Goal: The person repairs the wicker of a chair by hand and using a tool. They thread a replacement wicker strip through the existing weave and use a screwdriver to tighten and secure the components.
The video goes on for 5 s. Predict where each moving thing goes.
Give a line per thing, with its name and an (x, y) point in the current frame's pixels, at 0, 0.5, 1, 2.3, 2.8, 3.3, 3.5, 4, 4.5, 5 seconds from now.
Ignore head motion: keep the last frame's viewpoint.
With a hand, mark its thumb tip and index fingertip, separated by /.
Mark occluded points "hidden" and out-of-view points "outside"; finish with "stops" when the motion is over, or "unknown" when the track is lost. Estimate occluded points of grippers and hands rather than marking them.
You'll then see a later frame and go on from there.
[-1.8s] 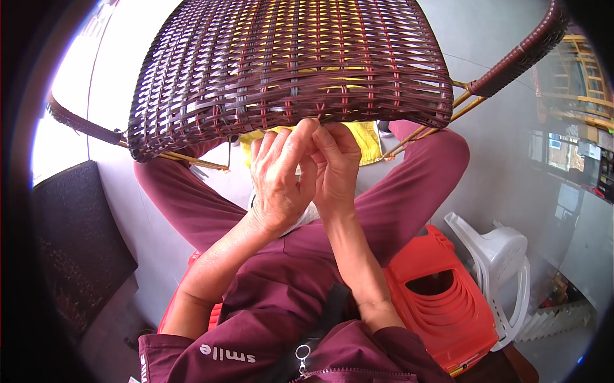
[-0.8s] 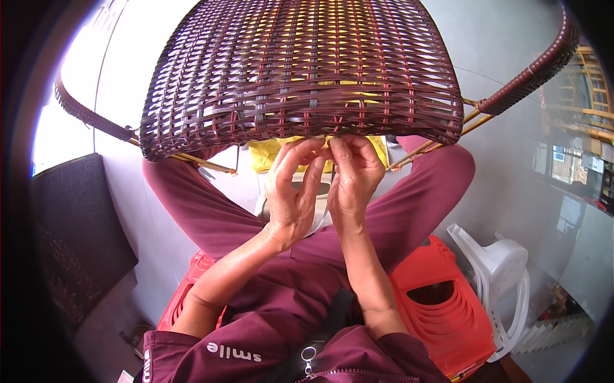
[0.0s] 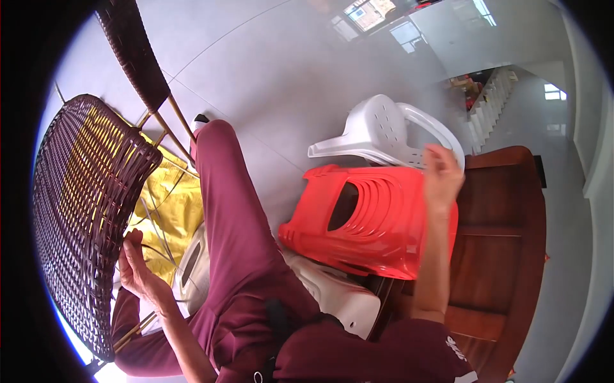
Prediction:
dark wicker strip: (153, 250) (148, 272) (143, 296) (146, 308) (146, 304) (145, 308) stops
flathead screwdriver with yellow-black handle: hidden hidden (197, 177) (163, 227) (165, 224) (164, 224) (163, 225) (164, 217) (149, 215) (148, 215)
left hand: (125, 246)/(128, 233) (144, 231)/(149, 223) (140, 235)/(143, 226) (134, 236)/(140, 227) (140, 239)/(138, 232) (134, 238)/(136, 232) (135, 241)/(137, 236) (138, 239)/(139, 233) stops
right hand: (424, 153)/(425, 150) (449, 192)/(447, 194) (204, 186)/(189, 176) (161, 230)/(144, 218) (163, 227)/(149, 216) (163, 227)/(147, 215) (164, 227)/(147, 217) (175, 221)/(153, 213) (161, 218)/(138, 209) (162, 218)/(139, 210)

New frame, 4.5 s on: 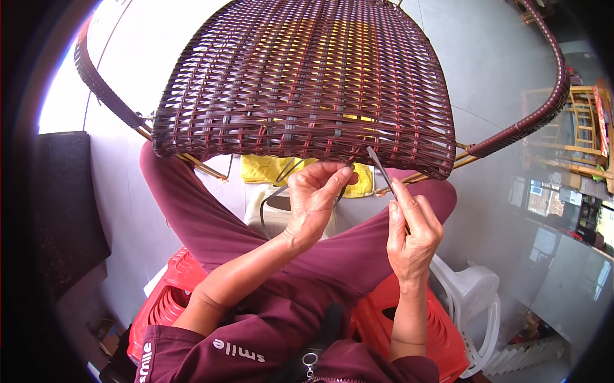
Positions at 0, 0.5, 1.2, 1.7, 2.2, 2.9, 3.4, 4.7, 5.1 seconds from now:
flathead screwdriver with yellow-black handle: (393, 190) (392, 189) (393, 185) (393, 186) (390, 189) (385, 189) (376, 187) stops
right hand: (393, 202)/(397, 177) (393, 203)/(395, 178) (393, 206)/(397, 179) (395, 206)/(399, 180) (391, 212)/(394, 186) (381, 211)/(388, 181) (374, 200)/(380, 177) (369, 192)/(375, 171) (372, 194)/(378, 174)

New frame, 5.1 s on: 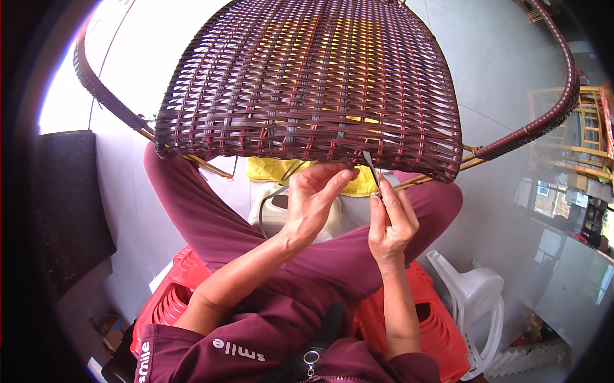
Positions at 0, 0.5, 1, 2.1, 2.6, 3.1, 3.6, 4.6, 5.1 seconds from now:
dark wicker strip: (267, 199) (331, 196) (331, 196) (331, 196) (348, 172) (325, 204) (306, 175) stops
flathead screwdriver with yellow-black handle: (379, 190) (401, 185) (405, 180) (397, 197) (384, 189) (383, 186) (384, 186) (382, 189) (378, 190)
left hand: (345, 173)/(348, 170) (339, 147)/(343, 137) (343, 145)/(346, 138) (345, 138)/(351, 113) (340, 140)/(340, 108) (339, 140)/(340, 110) (337, 135)/(342, 97) (337, 132)/(378, 73) (335, 132)/(376, 71)
right hand: (377, 196)/(383, 176) (408, 202)/(408, 177) (419, 194)/(413, 173) (371, 196)/(372, 193) (347, 176)/(350, 172) (346, 174)/(348, 172) stops

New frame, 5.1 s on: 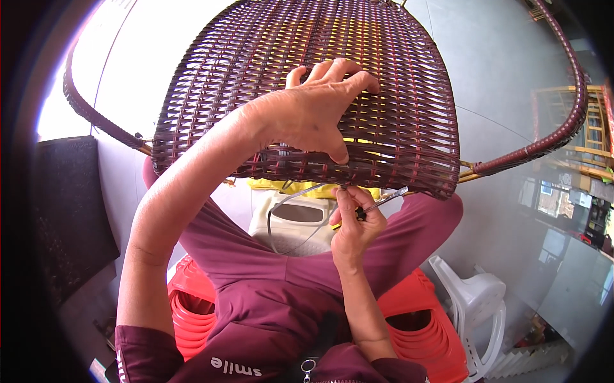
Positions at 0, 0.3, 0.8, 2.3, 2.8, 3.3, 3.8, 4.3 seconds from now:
dark wicker strip: (299, 194) (324, 214) (307, 196) (416, 132) (389, 64) (404, 77) (487, 54) (392, 40)
flathead screwdriver with yellow-black handle: (374, 207) (378, 210) (387, 168) hidden hidden hidden (385, 73) (393, 77)
left hand: (330, 149)/(372, 85) (330, 153)/(367, 88) (253, 177)/(246, 164) (340, 220)/(337, 215) (351, 165)/(353, 149) (378, 91)/(371, 116) (449, 46)/(439, 74) outside/(417, 10)
right hand: (339, 192)/(341, 189) (350, 194)/(353, 189) (363, 170)/(366, 162) unknown

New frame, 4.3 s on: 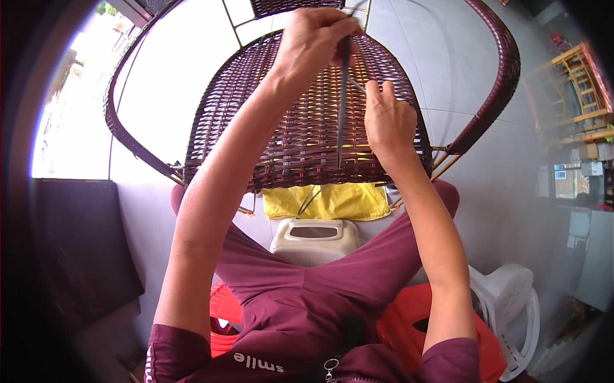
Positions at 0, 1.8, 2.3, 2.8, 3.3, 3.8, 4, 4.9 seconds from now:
dark wicker strip: (345, 62) (268, 101) (293, 284) (306, 292) (284, 223) (308, 272) (335, 307) (343, 274)
flathead screwdriver with yellow-black handle: (366, 92) (390, 319) (349, 317) (357, 291) (360, 279) (362, 273) (378, 290) (377, 188)
left hand: (356, 20)/(362, 34) (201, 172)/(216, 176) (252, 207)/(266, 214) (279, 217)/(292, 224) (206, 138)/(228, 140) (315, 145)/(331, 151) (349, 169)/(359, 180) (336, 186)/(348, 192)
right hand: (375, 99)/(375, 93) outside outside (355, 215)/(335, 207) (339, 258)/(344, 262) (341, 271)/(340, 270) (363, 286)/(352, 279) (388, 209)/(378, 181)

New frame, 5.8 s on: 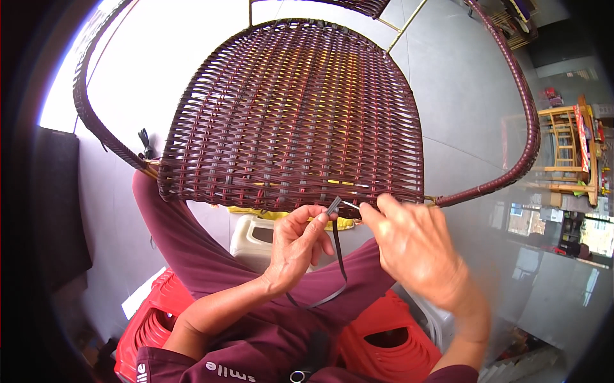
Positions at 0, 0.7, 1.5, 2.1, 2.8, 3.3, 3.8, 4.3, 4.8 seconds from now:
dark wicker strip: (321, 304) (324, 304) (321, 307) (322, 308) (322, 309) (323, 308) (338, 219) (318, 284) (316, 284)
flathead screwdriver with yellow-black handle: (364, 211) (357, 226) (353, 227) (352, 225) (352, 226) (351, 226) (352, 227) (352, 229) (352, 233)
left hand: (322, 212)/(333, 218) (325, 212)/(333, 219) (323, 216)/(327, 231) (325, 217)/(330, 229) (333, 212)/(331, 227) (336, 206)/(336, 219) (334, 212)/(340, 215) stops
right hand: (379, 233)/(375, 215) (358, 237)/(359, 219) (351, 238)/(356, 221) (351, 237)/(356, 222) (349, 236)/(355, 222) (349, 237)/(355, 222) (350, 238)/(355, 222) (351, 239)/(356, 222) (350, 244)/(355, 224)

